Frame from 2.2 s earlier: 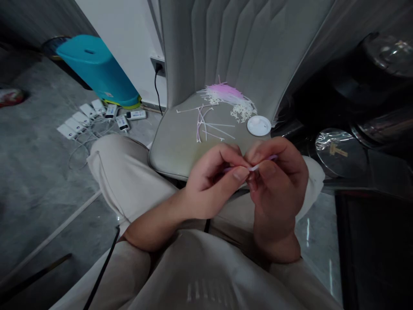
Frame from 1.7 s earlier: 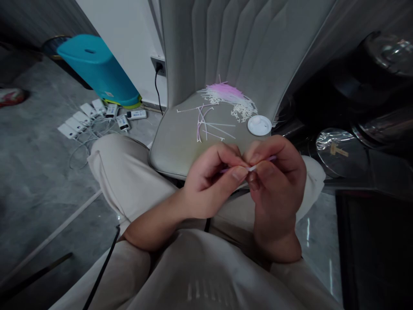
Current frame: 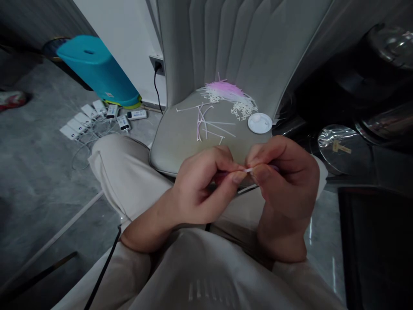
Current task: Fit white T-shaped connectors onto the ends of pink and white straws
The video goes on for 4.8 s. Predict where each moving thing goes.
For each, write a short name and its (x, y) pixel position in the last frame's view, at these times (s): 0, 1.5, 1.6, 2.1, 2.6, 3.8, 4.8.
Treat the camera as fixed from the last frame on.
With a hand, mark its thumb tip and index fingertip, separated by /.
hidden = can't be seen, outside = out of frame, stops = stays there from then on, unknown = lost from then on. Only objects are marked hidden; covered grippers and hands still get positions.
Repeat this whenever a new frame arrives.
curved pink straw with white T-connector and white straw attached: (270, 167) (247, 152) (246, 152) (257, 149) (258, 155) (263, 158) (264, 164)
left hand: (244, 178)/(242, 179) (245, 178)/(239, 173) (243, 176)/(238, 171) (234, 164)/(236, 168) (240, 168)/(236, 171) (239, 169)/(236, 172) (239, 174)/(236, 172)
right hand: (246, 164)/(255, 172) (233, 149)/(235, 161) (235, 147)/(233, 166) (239, 149)/(235, 151) (245, 154)/(244, 154) (245, 158)/(245, 159) (245, 163)/(245, 163)

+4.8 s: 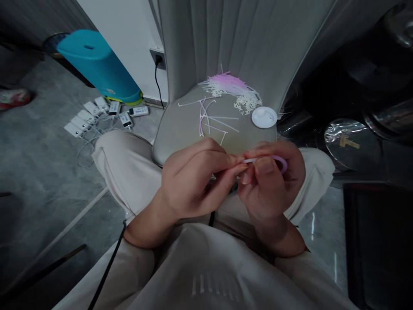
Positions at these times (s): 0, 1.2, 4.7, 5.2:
curved pink straw with white T-connector and white straw attached: (274, 157) (274, 154) (284, 135) (269, 125)
left hand: (246, 168)/(242, 165) (248, 163)/(250, 171) (248, 158)/(247, 155) (236, 141)/(229, 138)
right hand: (252, 156)/(253, 155) (260, 155)/(258, 158) (272, 123)/(272, 126) (252, 124)/(256, 116)

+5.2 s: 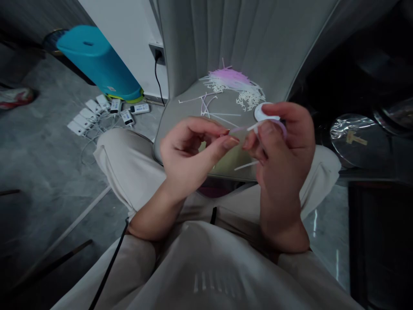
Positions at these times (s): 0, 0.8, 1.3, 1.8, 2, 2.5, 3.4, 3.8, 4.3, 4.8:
curved pink straw with white T-connector and white straw attached: (274, 121) (265, 146) (264, 140) (260, 142) (259, 139) (260, 139) (263, 141) (264, 138) (266, 139) (268, 140)
short pink straw: (228, 133) (226, 127) (220, 145) (227, 155) (226, 154) (217, 160) (220, 157) (221, 158) stops
left hand: (239, 139)/(231, 135) (227, 131)/(238, 130) (225, 139)/(223, 163) (226, 153)/(231, 165) (227, 152)/(231, 164) (233, 156)/(234, 167) (234, 154)/(240, 166) (233, 157)/(243, 165) (236, 158)/(241, 169) (238, 158)/(238, 171)
right hand: (256, 121)/(260, 112) (232, 144)/(233, 141) (236, 143)/(240, 133) (240, 143)/(233, 148) (240, 141)/(232, 147) (241, 144)/(234, 146) (240, 146)/(236, 151) (248, 140)/(242, 146) (245, 141)/(242, 148) (243, 145)/(244, 147)

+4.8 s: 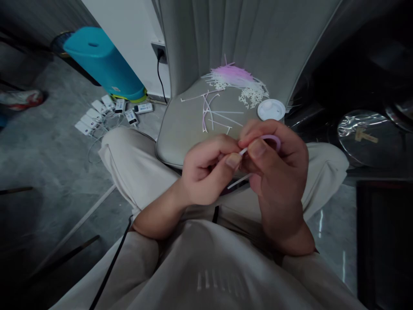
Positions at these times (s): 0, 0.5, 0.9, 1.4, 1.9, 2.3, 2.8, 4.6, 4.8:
curved pink straw with white T-connector and white straw attached: (270, 136) (275, 144) (270, 146) (272, 154) (273, 157) (278, 158) (286, 169) (278, 158) (277, 162)
short pink straw: (223, 158) (219, 158) (215, 160) (216, 170) hidden hidden hidden (213, 169) hidden
left hand: (239, 156)/(240, 169) (241, 151)/(238, 168) (238, 154)/(240, 168) (239, 160)/(244, 171) (243, 172)/(267, 169) (239, 170)/(248, 173) (258, 186)/(274, 182) (241, 160)/(241, 179) (243, 173)/(246, 188)
right hand: (244, 142)/(245, 143) (247, 144)/(243, 146) (246, 144)/(238, 151) (247, 152)/(240, 157) (256, 151)/(243, 162) (247, 157)/(238, 158) (260, 163)/(244, 160) (242, 160)/(237, 157) (243, 158)/(239, 161)

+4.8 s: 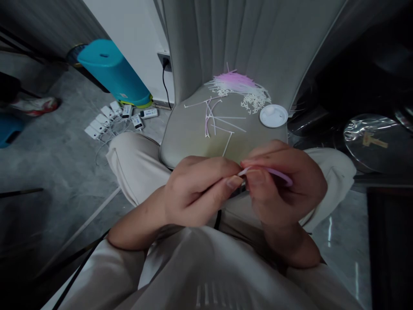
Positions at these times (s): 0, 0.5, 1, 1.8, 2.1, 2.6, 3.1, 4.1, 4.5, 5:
curved pink straw with white T-connector and white straw attached: (276, 172) (288, 121) (268, 122) hidden (266, 77) (276, 73) (268, 95) (249, 114) (248, 116) (248, 117)
short pink straw: hidden hidden hidden (279, 169) (253, 140) (240, 126) (235, 120) (229, 127) stops
left hand: (242, 182)/(246, 196) (237, 118)/(234, 116) (255, 121)/(250, 122) unknown
right hand: (242, 167)/(238, 170) (294, 96)/(285, 115) (270, 103)/(264, 116) unknown

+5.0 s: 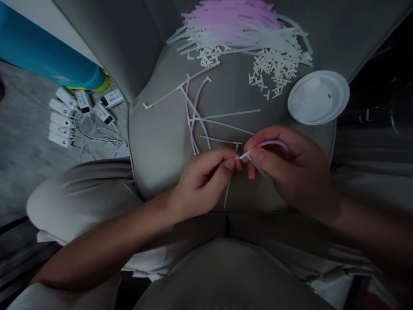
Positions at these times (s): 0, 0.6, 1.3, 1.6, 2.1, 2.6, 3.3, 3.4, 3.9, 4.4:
curved pink straw with white T-connector and white straw attached: (274, 142) (273, 143) (267, 141) (266, 140) (262, 142) (264, 142) (265, 140) (265, 140) (267, 143) (267, 146)
right hand: (243, 149)/(248, 150) (245, 150)/(247, 152) (239, 151)/(242, 156) (238, 150)/(241, 156) (237, 150)/(239, 157) (235, 152)/(239, 154) (236, 152)/(241, 157) (236, 151)/(241, 156) (232, 155)/(247, 158) (233, 157)/(246, 163)

